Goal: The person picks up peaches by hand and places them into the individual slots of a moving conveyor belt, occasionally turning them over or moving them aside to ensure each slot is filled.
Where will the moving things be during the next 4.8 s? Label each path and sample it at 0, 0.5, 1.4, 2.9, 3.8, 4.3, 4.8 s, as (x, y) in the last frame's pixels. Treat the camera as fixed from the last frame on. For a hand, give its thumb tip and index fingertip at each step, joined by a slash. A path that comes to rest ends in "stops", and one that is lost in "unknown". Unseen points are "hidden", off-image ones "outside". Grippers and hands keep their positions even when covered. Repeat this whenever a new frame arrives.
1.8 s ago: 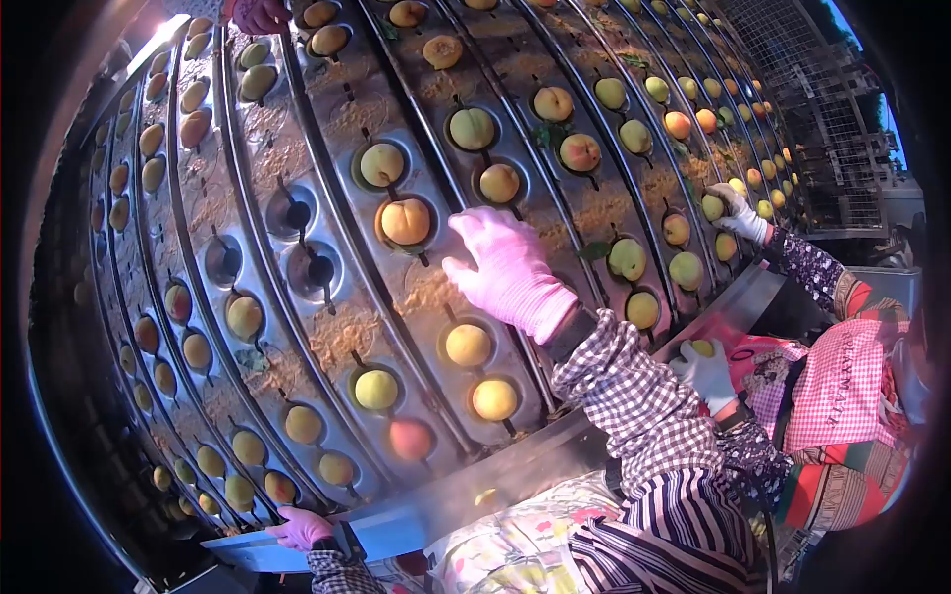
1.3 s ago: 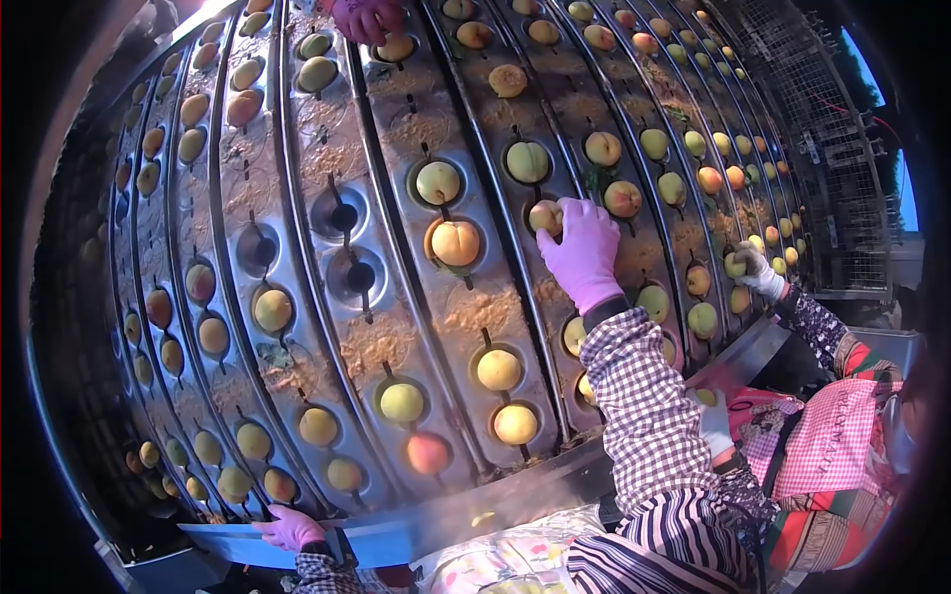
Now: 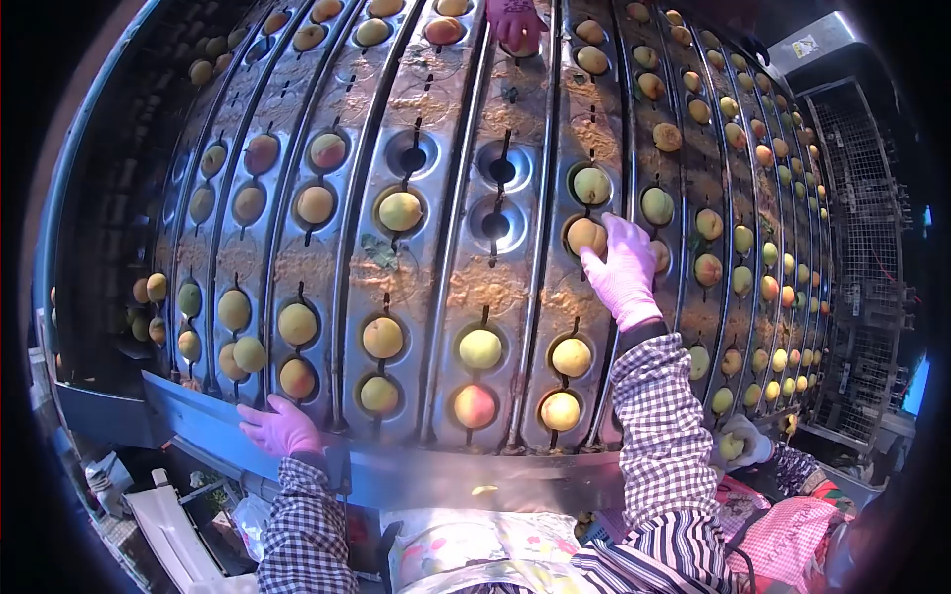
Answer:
green-yellow peach: hidden hidden hidden (549, 334) (502, 243) (498, 220) (499, 219)
right hand: (586, 250)/(607, 217) (449, 239)/(457, 196) (385, 224)/(385, 186) (546, 362)/(569, 314) (484, 255)/(522, 224) (488, 233)/(507, 201) (489, 232)/(512, 199)

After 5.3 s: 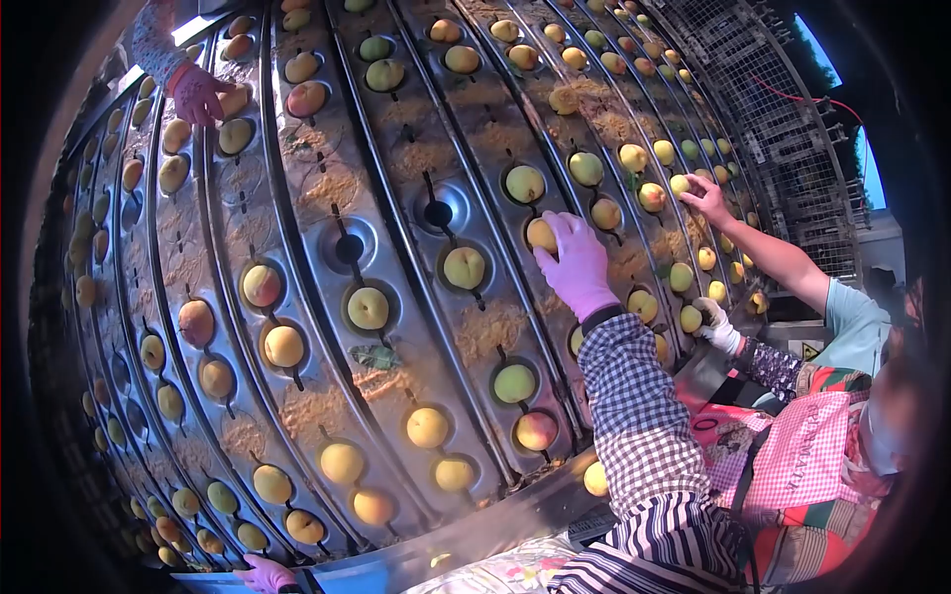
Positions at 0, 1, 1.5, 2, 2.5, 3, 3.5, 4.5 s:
blemished orange peach: (563, 99) hidden hidden (478, 305) (292, 518) (226, 590) (219, 585) outside

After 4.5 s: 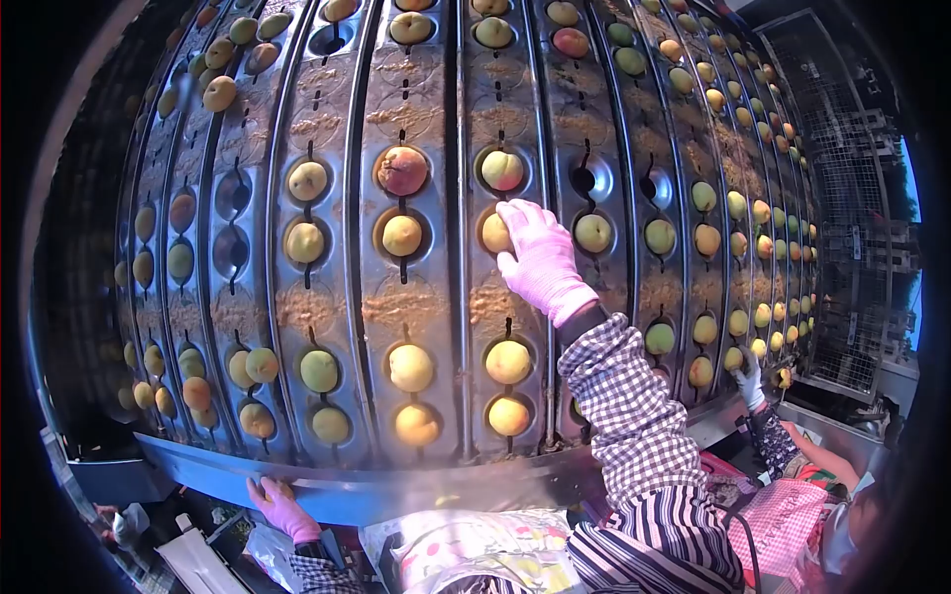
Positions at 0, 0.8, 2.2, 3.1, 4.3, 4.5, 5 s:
blemished orange peach: (276, 490) (202, 467) hidden (203, 465) hidden hidden hidden
left hand: (262, 478)/(250, 474) (197, 453)/(190, 454) unknown
right hand: (503, 251)/(504, 206) (585, 237)/(612, 217) unknown

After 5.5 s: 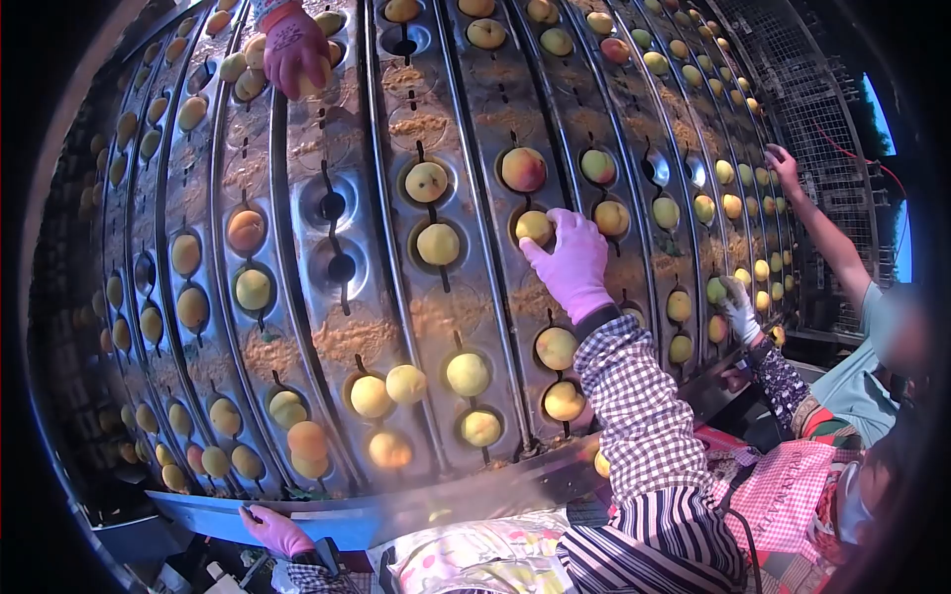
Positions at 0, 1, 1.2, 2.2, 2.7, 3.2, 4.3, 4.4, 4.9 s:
pale green-yellow peach: (406, 385) (406, 385) (406, 385) (406, 385) (406, 385) (406, 385) (406, 385) (406, 385) (339, 270)
right hand: (528, 244)/(551, 213) (526, 239)/(544, 210) (514, 244)/(528, 204) (437, 241)/(451, 211) (412, 194)/(438, 173) (427, 189)/(463, 171) (398, 337)/(429, 287) (383, 399)/(392, 344) (321, 285)/(347, 252)

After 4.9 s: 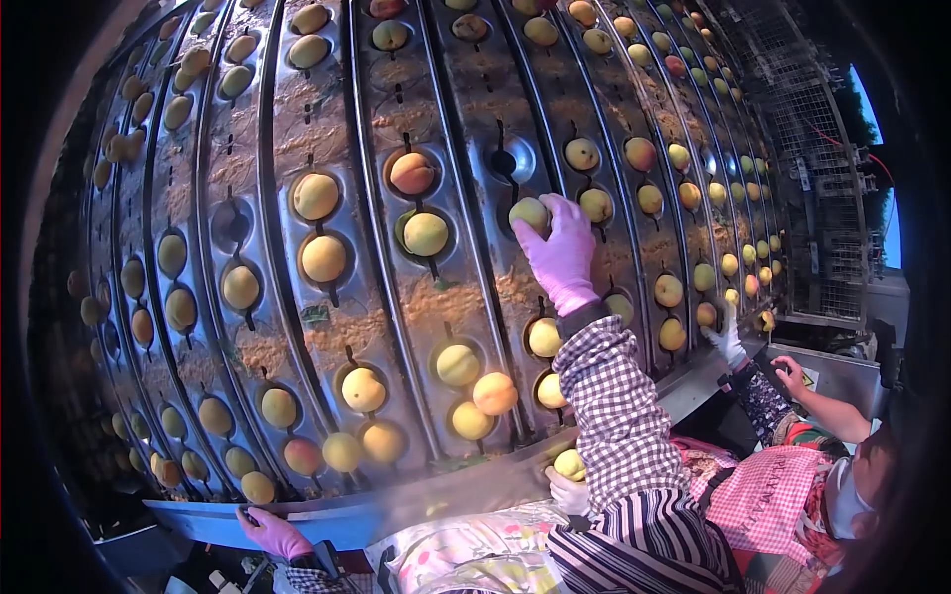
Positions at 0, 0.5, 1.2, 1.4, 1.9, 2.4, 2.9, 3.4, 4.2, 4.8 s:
orange blushed peach: (495, 394) (495, 394) (495, 394) (488, 397) (530, 161) (503, 155) stops
left hand: (247, 507)/(236, 507) (247, 508)/(235, 507) (248, 507)/(236, 508) (250, 509)/(236, 506) (250, 511)/(233, 507) (221, 508)/(212, 506) (205, 513)/(195, 508) (199, 507)/(191, 504) stops
right hand: (519, 228)/(546, 200) (522, 237)/(533, 199) (505, 301)/(534, 267) (475, 405)/(502, 371) (525, 181)/(534, 137) (505, 166)/(526, 127) (497, 169)/(522, 141) (405, 188)/(417, 156) (402, 183)/(420, 153) (418, 248)/(432, 206)

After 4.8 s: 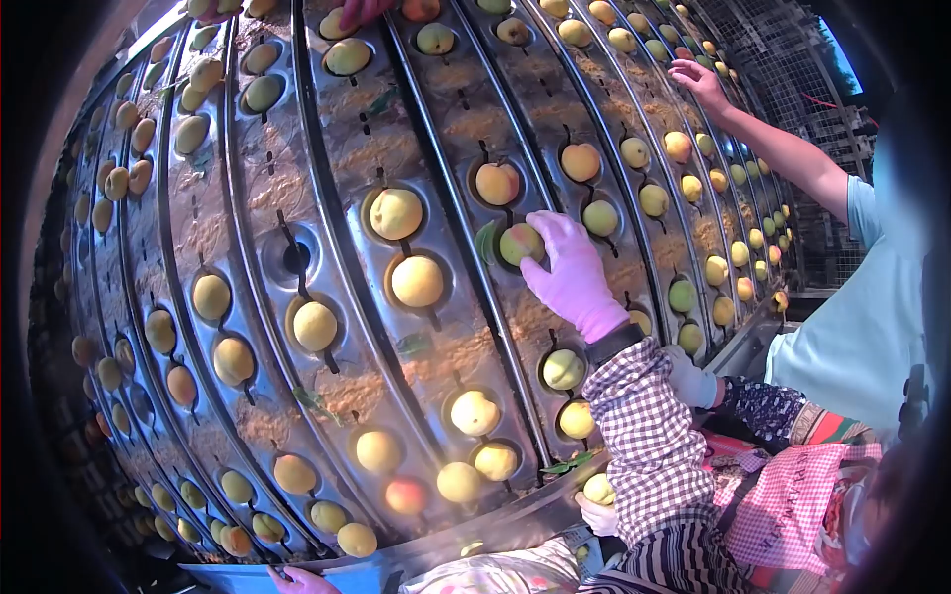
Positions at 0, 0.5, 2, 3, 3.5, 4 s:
left hand: (282, 566)/(270, 563) (269, 565)/(261, 563) (233, 564)/(229, 560) (233, 565)/(229, 561) (227, 565)/(222, 560) (204, 564)/(200, 560)
right hand: (521, 262)/(531, 218) (511, 260)/(537, 221) (390, 235)/(399, 181) (418, 288)/(436, 265) (408, 302)/(428, 257) (397, 299)/(430, 257)

